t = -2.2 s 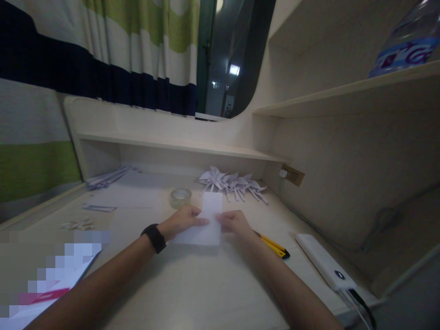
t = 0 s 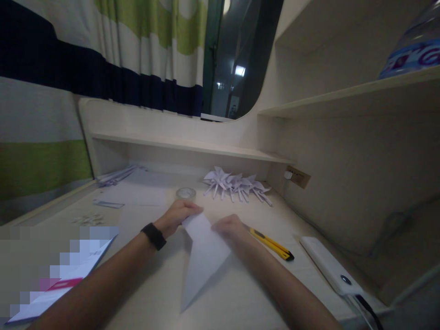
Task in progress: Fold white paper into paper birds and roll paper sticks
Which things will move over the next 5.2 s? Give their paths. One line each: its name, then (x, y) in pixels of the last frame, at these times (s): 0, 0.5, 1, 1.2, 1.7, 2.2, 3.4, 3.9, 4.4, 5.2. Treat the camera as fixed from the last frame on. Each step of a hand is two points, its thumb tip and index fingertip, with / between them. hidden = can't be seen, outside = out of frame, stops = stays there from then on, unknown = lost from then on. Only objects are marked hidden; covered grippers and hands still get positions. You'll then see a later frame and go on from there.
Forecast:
folded white paper: (205, 252) (195, 221) (213, 224) (213, 232) (222, 234) (234, 226) (212, 252) (218, 245) (212, 241) (210, 243)
left hand: (206, 210)/(200, 217) (185, 194)/(184, 197) (198, 202)/(198, 204) (205, 216)/(203, 219) (207, 222)/(207, 228) (195, 224)/(194, 229) (205, 231)/(199, 238) (204, 231)/(199, 239) (196, 216)/(193, 225) (207, 240)/(207, 228)
right hand: (212, 229)/(217, 235) (226, 217)/(223, 213) (226, 211)/(228, 216) (223, 216)/(224, 218) (226, 213)/(226, 214) (236, 207)/(237, 209) (234, 229)/(232, 233) (222, 222)/(227, 228) (216, 223)/(219, 228) (240, 214)/(242, 219)

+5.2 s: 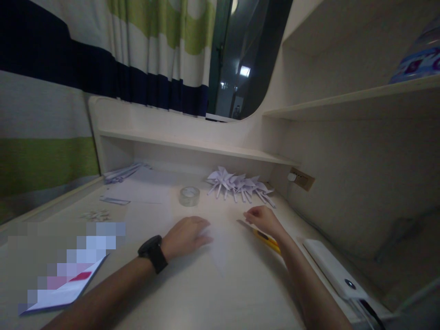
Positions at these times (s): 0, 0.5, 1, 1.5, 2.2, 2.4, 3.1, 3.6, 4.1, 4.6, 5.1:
folded white paper: (214, 243) (215, 244) (215, 244) (215, 244) (216, 251) (217, 253) stops
yellow utility knife: (267, 239) (260, 235) (257, 227) (256, 229) (246, 256) (240, 247) (238, 245) (237, 246) stops
right hand: (244, 214)/(246, 219) (261, 239)/(262, 237) (260, 232)/(260, 234) (258, 234)/(256, 231) (259, 263)/(241, 254) (250, 254)/(238, 252) (246, 252)/(238, 249) (246, 252)/(236, 248) (247, 254)/(238, 248) (246, 255)/(238, 251) (247, 257)/(240, 253)

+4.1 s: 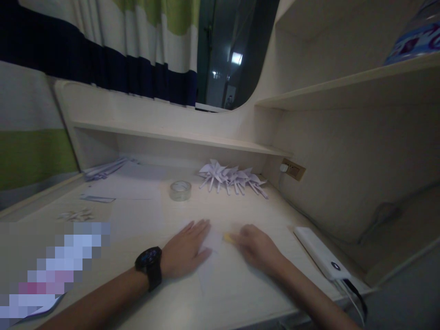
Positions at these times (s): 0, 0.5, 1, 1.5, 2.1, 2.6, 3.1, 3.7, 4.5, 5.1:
folded white paper: (210, 249) (210, 248) (209, 249) (210, 249) (208, 251) (207, 252) (203, 244) (192, 248) (203, 262) (193, 251)
yellow utility knife: (230, 238) (229, 240) (229, 241) (230, 242) (229, 243) (250, 235) (252, 224) (237, 243) (228, 243) (232, 255)
right hand: (240, 245)/(230, 239) (238, 246)/(231, 242) (239, 248)/(232, 245) (239, 249)/(234, 247) (240, 252)/(233, 248) (258, 244)/(250, 237) (259, 231)/(252, 221) (237, 252)/(230, 238) (236, 249)/(228, 242) (238, 258)/(227, 251)

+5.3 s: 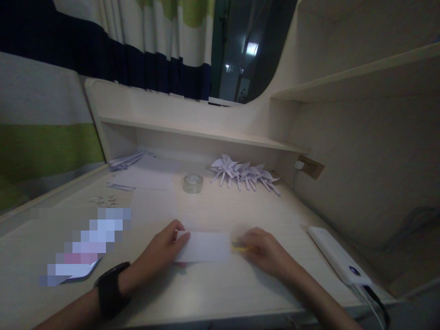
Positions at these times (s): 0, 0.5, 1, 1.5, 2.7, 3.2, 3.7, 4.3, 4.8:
yellow utility knife: (241, 249) (236, 252) (240, 250) (236, 254) (234, 256) (232, 256) (232, 258) stops
left hand: (190, 233)/(184, 237) (188, 242)/(182, 237) (193, 243)/(190, 243) (207, 251)/(220, 237) (205, 245)/(215, 235) (205, 246)/(216, 234) unknown
right hand: (246, 252)/(235, 244) (243, 259)/(236, 255) (247, 256)/(237, 249) (245, 261)/(235, 253) (246, 262)/(234, 254) (241, 261)/(233, 258) (240, 262)/(233, 259) stops

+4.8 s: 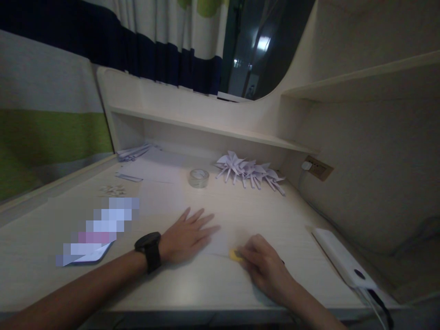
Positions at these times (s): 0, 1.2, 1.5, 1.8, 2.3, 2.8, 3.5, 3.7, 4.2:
folded white paper: hidden (216, 245) (216, 241) (213, 234) (214, 234) (213, 209) (200, 196) (201, 196) (218, 201)
yellow utility knife: (236, 256) (229, 264) (234, 265) (259, 240) (273, 227) (273, 226) (294, 234) stops
triangular white paper piece: hidden hidden hidden hidden hidden (207, 242) (220, 240) (245, 237) (250, 239)
right hand: (246, 260)/(239, 257) (239, 265)/(230, 264) (243, 268)/(234, 264) (264, 245)/(255, 239) (274, 230)/(269, 224) (271, 227)/(267, 220) (244, 263)/(231, 246) (264, 257)/(253, 245) (223, 199)/(224, 205)

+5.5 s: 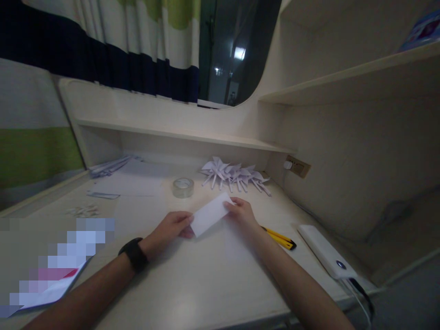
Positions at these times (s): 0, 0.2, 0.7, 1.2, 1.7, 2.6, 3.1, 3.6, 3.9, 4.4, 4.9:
folded white paper: (210, 214) (211, 213) (204, 216) (203, 221) (202, 225) (198, 234) (202, 216) (206, 236) (200, 233) (198, 233) (197, 232)
left hand: (199, 217)/(197, 226) (198, 215)/(198, 222) (194, 210)/(191, 217) (192, 218)/(197, 213) (188, 215)/(196, 214) (203, 232)/(199, 239) (204, 217)/(199, 235) (197, 248)/(199, 248) (190, 241)/(188, 245) (194, 237)/(193, 242) (189, 239)/(189, 242)
right hand: (225, 203)/(225, 203) (224, 205)/(225, 205) (220, 215)/(218, 208) (219, 216)/(215, 208) (219, 217)/(216, 212) (211, 218)/(211, 208) (206, 219)/(208, 210) (207, 229)/(201, 229) (206, 231)/(203, 224) (209, 240)/(205, 242) (208, 236)/(204, 239)

